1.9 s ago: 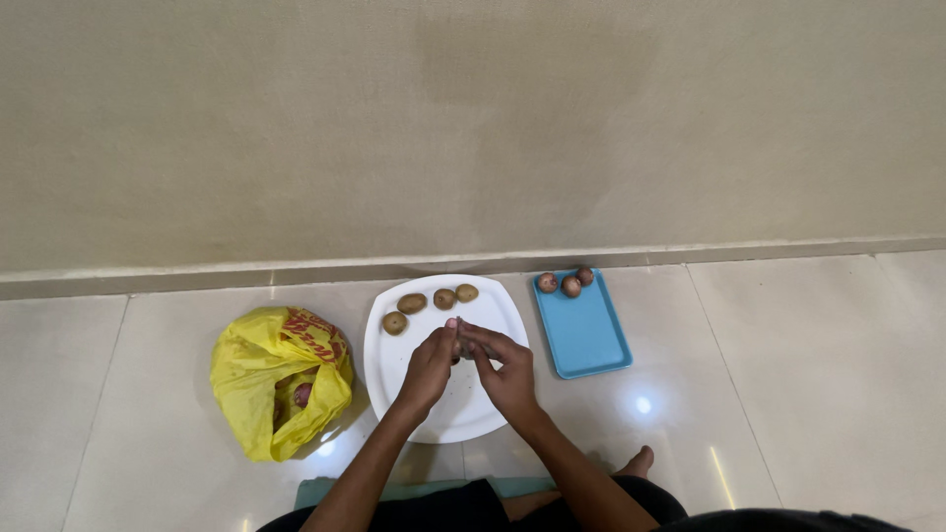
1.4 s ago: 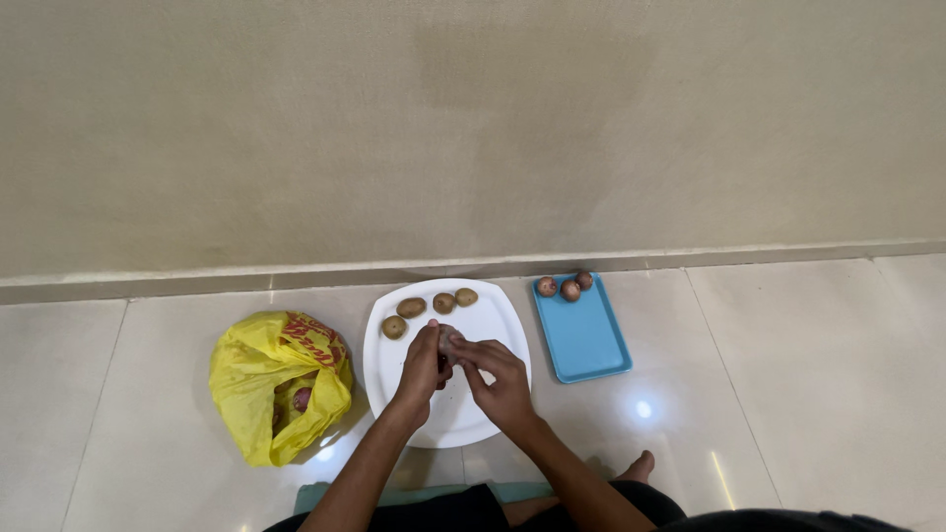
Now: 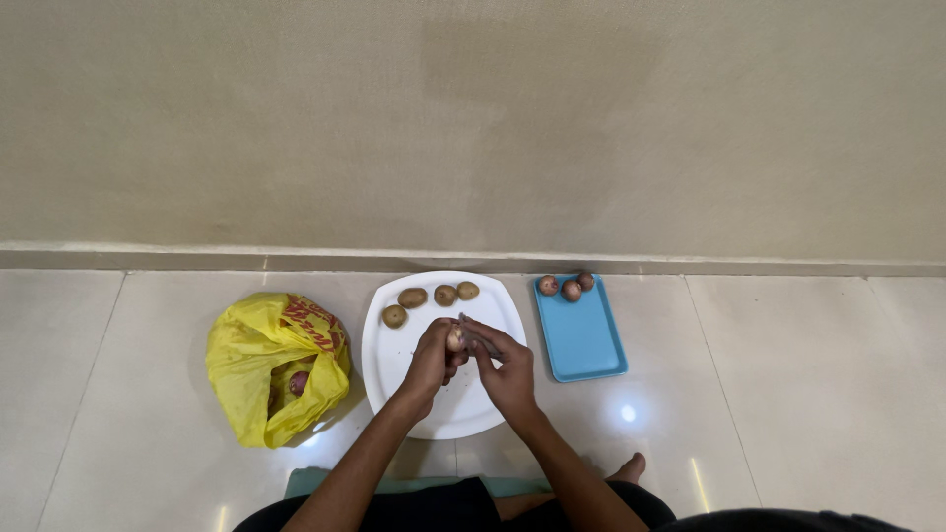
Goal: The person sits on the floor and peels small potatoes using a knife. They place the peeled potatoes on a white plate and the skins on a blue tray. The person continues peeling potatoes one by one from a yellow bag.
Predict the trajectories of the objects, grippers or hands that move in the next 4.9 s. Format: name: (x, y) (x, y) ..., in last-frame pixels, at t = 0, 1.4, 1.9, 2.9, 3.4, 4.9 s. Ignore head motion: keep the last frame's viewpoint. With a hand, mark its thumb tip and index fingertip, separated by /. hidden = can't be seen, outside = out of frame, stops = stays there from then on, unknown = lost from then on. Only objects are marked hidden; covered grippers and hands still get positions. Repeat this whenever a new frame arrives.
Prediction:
left hand: (445, 323)/(462, 339) (444, 323)/(459, 336) (443, 321)/(457, 330) (465, 323)/(464, 319) (469, 343)/(462, 314) (471, 351)/(458, 308)
right hand: (474, 342)/(469, 322) (474, 347)/(466, 329) (471, 352)/(460, 340) (480, 341)/(476, 328) stops

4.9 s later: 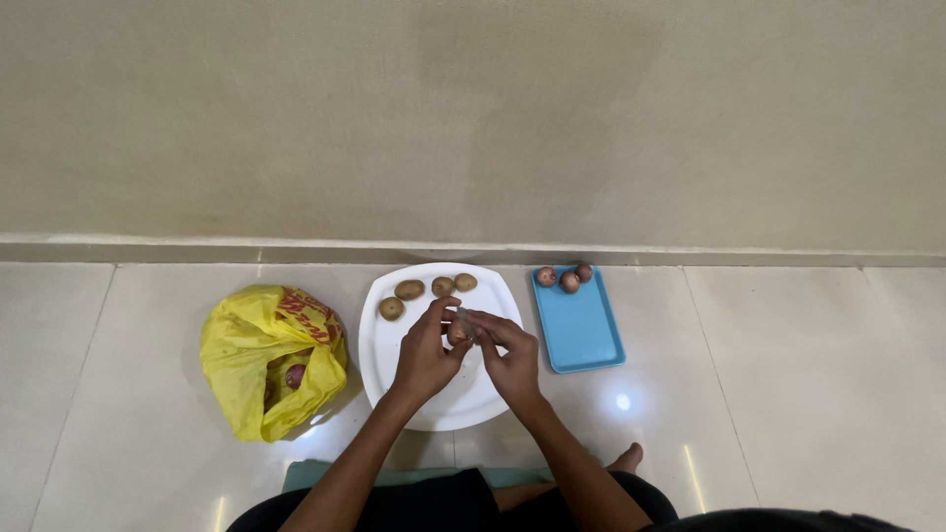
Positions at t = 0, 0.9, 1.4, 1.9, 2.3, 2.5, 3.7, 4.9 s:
small knife: (473, 327) (463, 333) (481, 327) (459, 337) (464, 330) (458, 337) (466, 333) (465, 348)
left hand: (469, 344)/(457, 301) (469, 345)/(460, 302) (472, 342)/(461, 298) (465, 347)/(457, 298) (469, 350)/(458, 301) (466, 346)/(458, 302) (447, 307)/(452, 322) (444, 304)/(447, 332)
right hand: (480, 330)/(471, 315) (474, 342)/(462, 331) (483, 329)/(476, 315) (467, 350)/(453, 340) (477, 338)/(464, 327) (465, 353)/(453, 346) (471, 340)/(466, 324) (464, 350)/(454, 336)

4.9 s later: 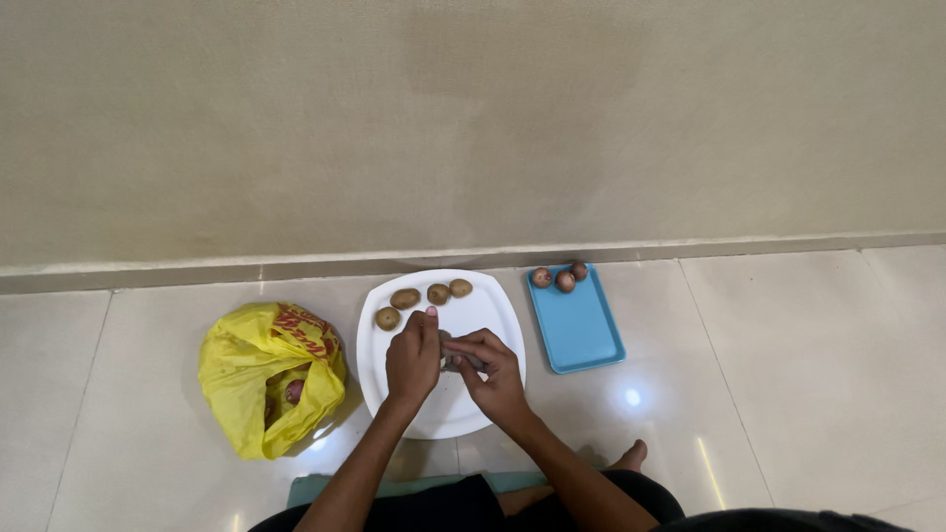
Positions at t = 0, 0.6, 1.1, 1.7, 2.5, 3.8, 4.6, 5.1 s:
small knife: (460, 353) (464, 343) (468, 337) (462, 333) (463, 338) (458, 335) (455, 334) (461, 328)
small pinkish onion: (445, 352) (445, 340) (450, 345) (449, 336) (442, 332) stops
left hand: (435, 311)/(441, 338) (438, 311)/(447, 333) (444, 311)/(454, 351) (439, 316)/(447, 348) (429, 318)/(447, 340) (435, 322)/(451, 317) (434, 324)/(453, 325) (442, 326)/(446, 312)
right hand: (459, 356)/(448, 342) (463, 350)/(455, 332) (468, 341)/(457, 323) (464, 340)/(457, 321) (462, 342)/(455, 324) (463, 344)/(457, 327) stops

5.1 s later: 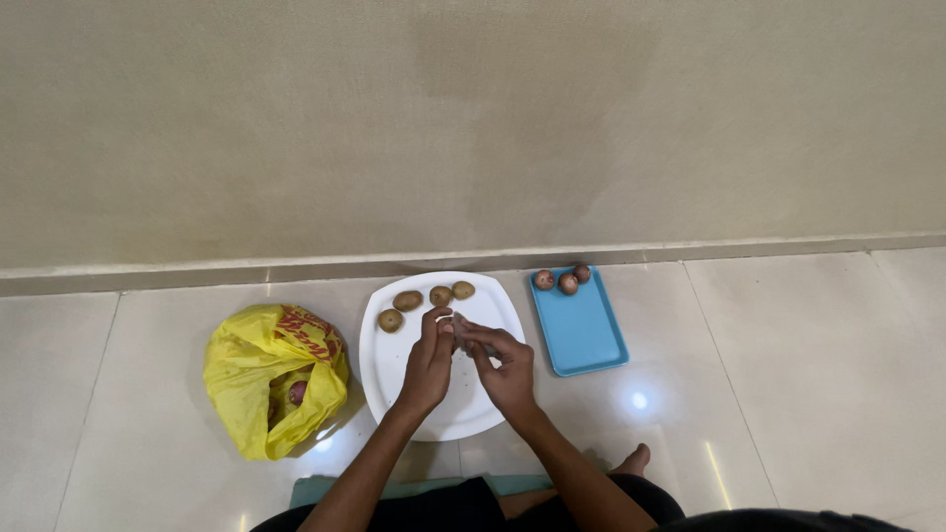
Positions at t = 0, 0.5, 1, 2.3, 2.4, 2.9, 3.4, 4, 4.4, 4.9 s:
left hand: (446, 327)/(450, 314) (470, 340)/(464, 317) (470, 353)/(459, 324) (449, 319)/(455, 321) (446, 321)/(461, 318) (442, 320)/(460, 338) (442, 322)/(466, 340) (435, 314)/(457, 348) stops
right hand: (472, 344)/(466, 331) (485, 328)/(478, 319) (475, 342)/(462, 334) (472, 342)/(466, 330) (468, 346)/(461, 333) (471, 337)/(467, 325) (466, 347)/(457, 334) (467, 351)/(455, 338) (465, 343)/(455, 329) (468, 343)/(459, 328)

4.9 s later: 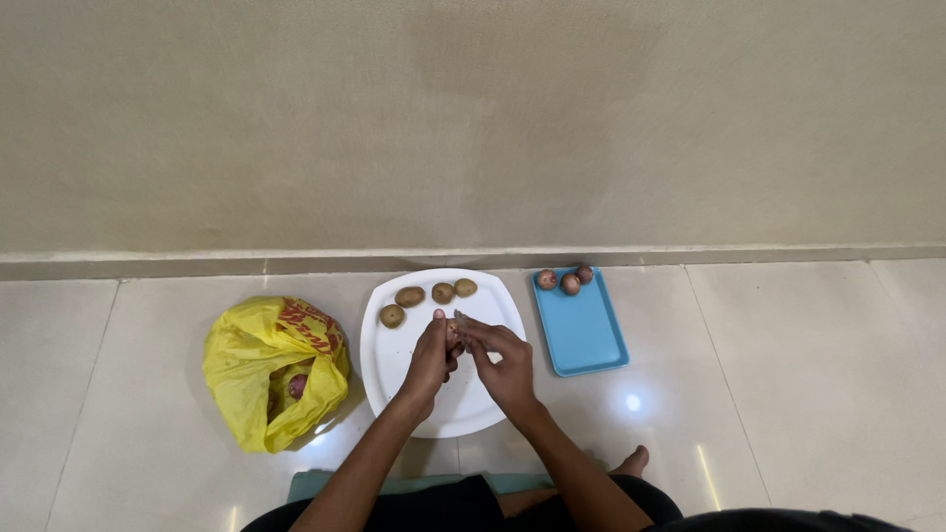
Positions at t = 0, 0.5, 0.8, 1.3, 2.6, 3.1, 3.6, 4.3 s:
small knife: (467, 328) (469, 329) (461, 331) (517, 327) (587, 315) (522, 338) (504, 328) (472, 339)
small pinkish onion: (451, 334) (452, 336) (443, 337) (472, 323) (568, 283) stops
yellow plastic bag: (275, 372) (275, 372) (275, 372) (275, 372) (275, 372) (349, 329) (319, 337) (291, 348)
left hand: (438, 312)/(456, 344) (440, 315)/(459, 344) (433, 317)/(447, 340) (480, 319)/(481, 318) (389, 310)/(385, 307) (348, 328)/(338, 307) (219, 354)/(204, 357) (280, 352)/(266, 333)
right hand: (470, 340)/(462, 324) (470, 336)/(462, 320) (463, 338)/(456, 324) (517, 331)/(508, 314) (582, 320)/(583, 304) (520, 346)/(517, 330) (501, 334)/(498, 320) (471, 346)/(467, 330)

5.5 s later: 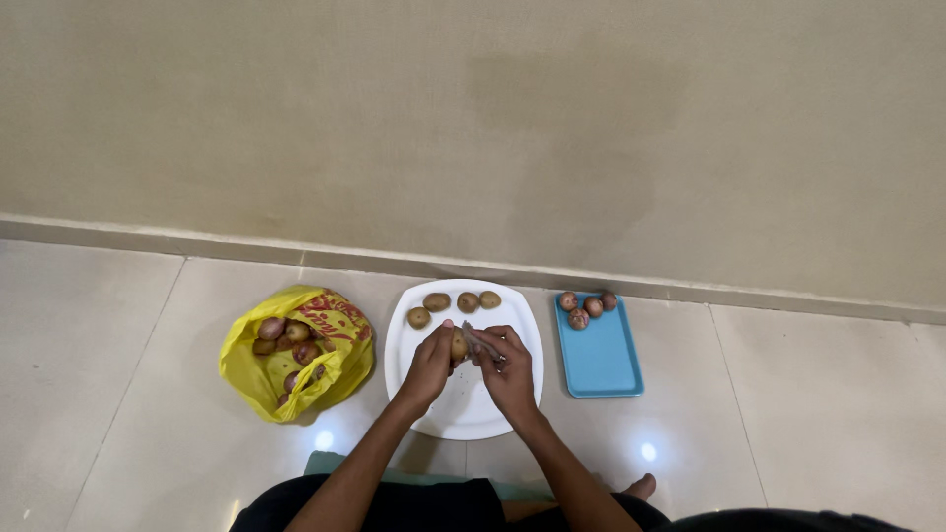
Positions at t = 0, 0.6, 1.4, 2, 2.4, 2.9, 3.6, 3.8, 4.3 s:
small knife: (477, 340) (481, 336) (463, 343) (464, 342) (471, 335) (465, 341) (473, 343) (482, 365) (550, 394)
small brown potato: (458, 346) (468, 351) (457, 346) (458, 344) (459, 342) (454, 338) (458, 348) (466, 366) (531, 390)
left hand: (447, 325)/(461, 351) (457, 328)/(473, 344) (448, 322)/(462, 347) (450, 325)/(464, 346) (450, 325)/(463, 348) (445, 323)/(462, 336) (449, 328)/(458, 354) (454, 342)/(464, 375) (525, 477)/(502, 472)
right hand: (476, 348)/(469, 330) (485, 344)/(475, 325) (467, 363)/(454, 345) (469, 360)/(457, 348) (477, 349)/(465, 332) (473, 359)/(458, 346) (467, 364)/(465, 338) (461, 378)/(466, 351) (525, 394)/(539, 378)

